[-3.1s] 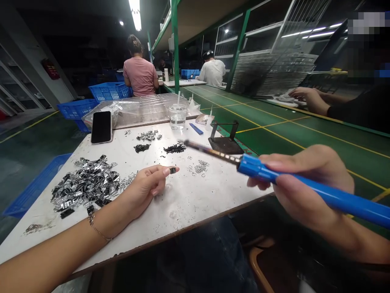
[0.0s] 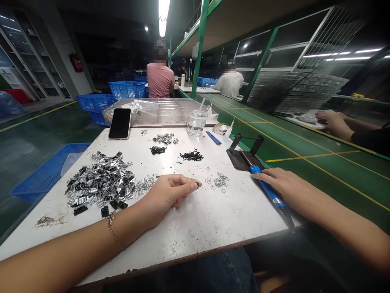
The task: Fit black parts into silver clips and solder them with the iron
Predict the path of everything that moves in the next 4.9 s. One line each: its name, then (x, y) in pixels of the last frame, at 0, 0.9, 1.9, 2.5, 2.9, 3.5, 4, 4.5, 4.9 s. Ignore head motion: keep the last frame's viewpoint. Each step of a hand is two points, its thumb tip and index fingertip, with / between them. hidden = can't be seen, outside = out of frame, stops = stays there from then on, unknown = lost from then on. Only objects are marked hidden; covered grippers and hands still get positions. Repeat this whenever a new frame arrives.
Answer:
silver and black clip: (197, 185) (213, 211) (217, 199) (217, 197) (217, 197) (216, 196) (215, 197) (215, 193) (213, 187)
left hand: (199, 184)/(196, 189) (217, 214)/(211, 211) (170, 164)/(162, 146) (164, 160)/(164, 152) (183, 167)/(183, 157) (190, 175)/(188, 159) (190, 171)/(190, 158) (187, 173)/(185, 176) (193, 172)/(192, 175)
right hand: (272, 182)/(251, 178) (218, 219)/(214, 212) (217, 200)/(215, 197) (218, 199)/(214, 196) (217, 199)/(213, 196) (218, 197)/(213, 195) (215, 198)/(211, 195) (216, 196)/(210, 191) (216, 188)/(206, 182)

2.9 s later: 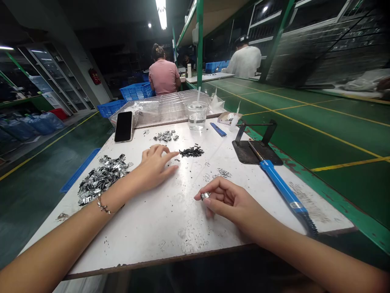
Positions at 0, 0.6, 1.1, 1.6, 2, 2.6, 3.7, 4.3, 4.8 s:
silver and black clip: (205, 196) (205, 196) (204, 196) (204, 192) (204, 185) (201, 189) stops
small black plastic part: hidden hidden hidden hidden (186, 168) (197, 188) hidden hidden hidden
left hand: (176, 165)/(179, 154) (184, 172)/(185, 156) (185, 169)/(186, 154) (181, 171)/(181, 174) (185, 170)/(185, 173) (200, 187)/(199, 194) (202, 187)/(198, 195) (202, 188)/(202, 186) (198, 187)/(202, 187)
right hand: (203, 198)/(202, 195) (204, 197)/(202, 194) (203, 197)/(201, 194) (204, 195)/(200, 189) (206, 187)/(197, 180) (205, 191)/(193, 180) (205, 191)/(193, 184) (207, 187)/(197, 186) (206, 186)/(196, 184)

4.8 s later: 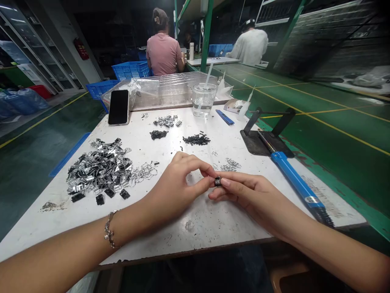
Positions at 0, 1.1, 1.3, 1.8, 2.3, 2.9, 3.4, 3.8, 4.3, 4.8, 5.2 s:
blue soldering iron: (289, 172) (289, 172) (290, 168) outside hidden hidden hidden hidden hidden (323, 193) (298, 175)
silver and black clip: (218, 181) (224, 182) (209, 171) (205, 167) (210, 177) (212, 182) (212, 182) (213, 181) (214, 183) (212, 178) (219, 186)
left hand: (212, 178)/(215, 178) (223, 191)/(216, 188) (208, 171)/(207, 178) (200, 166)/(206, 169) (207, 175)/(203, 186) (210, 178)/(205, 189) (210, 178)/(205, 189) (210, 180)/(206, 188) (212, 182)/(209, 188) (210, 179)/(215, 180) (217, 192)/(215, 188)
right hand: (222, 178)/(208, 175) (304, 176)/(272, 156) (308, 183)/(284, 180) outside unknown

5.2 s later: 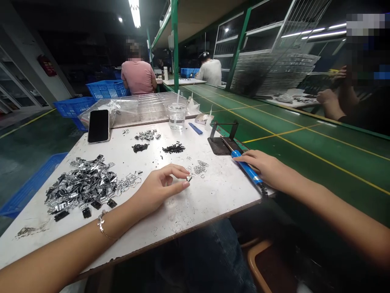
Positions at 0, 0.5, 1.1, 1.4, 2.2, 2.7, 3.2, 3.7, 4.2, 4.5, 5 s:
silver and black clip: (189, 178) (201, 195) (201, 168) (201, 168) (191, 182) (189, 189) (192, 185) (190, 183) (193, 184) stops
left hand: (187, 183)/(186, 181) (193, 197)/(200, 194) (192, 190)/(195, 181) (186, 191)/(189, 189) (186, 182)/(189, 183) (185, 188)/(189, 188) (190, 185)/(188, 184) (190, 184)/(190, 188) (192, 189)/(191, 189) (190, 189)/(189, 191) (191, 190)/(190, 193)
right hand: (252, 166)/(235, 160) (204, 199)/(194, 195) (206, 167)/(199, 163) (205, 168)/(199, 165) (194, 184)/(186, 179) (189, 193)/(183, 190) (193, 187)/(188, 185) (194, 186)/(190, 180) (194, 187)/(195, 181) (194, 189)/(194, 183) (194, 190)/(193, 185)

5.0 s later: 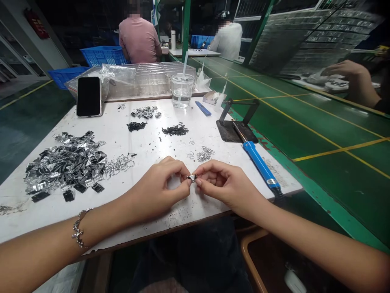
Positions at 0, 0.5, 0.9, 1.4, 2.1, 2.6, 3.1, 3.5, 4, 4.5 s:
left hand: (191, 182)/(190, 184) (189, 186)/(192, 189) (188, 184)/(190, 184) (187, 185)/(190, 185) (190, 182)/(190, 183) (188, 190)/(191, 185) (186, 187)/(190, 184) (188, 184)/(192, 183) stops
right hand: (195, 183)/(195, 176) (197, 185)/(195, 181) (197, 184)/(196, 180) (197, 185)/(194, 181) (196, 182)/(196, 176) (197, 186)/(194, 183) (195, 184)/(194, 184) (197, 181)/(195, 181) (197, 181)/(194, 176) (197, 180)/(193, 176)

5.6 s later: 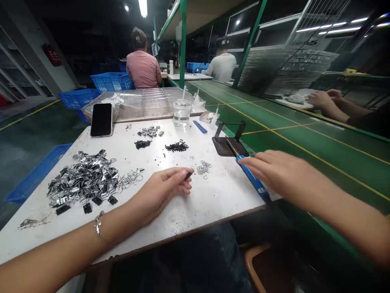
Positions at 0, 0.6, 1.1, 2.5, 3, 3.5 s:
blue soldering iron: (248, 170) (298, 167) hidden (280, 212) (281, 212) (283, 212)
silver and black clip: (188, 175) (182, 172) (182, 175) (186, 180) (185, 174) (190, 183)
left hand: (186, 172)/(193, 172) (180, 169)/(183, 174) (179, 171)/(181, 180) (186, 174)/(186, 183) (185, 176)/(191, 171) (193, 189)/(193, 179)
right hand: (248, 172)/(235, 167) (274, 163)/(267, 160) unknown

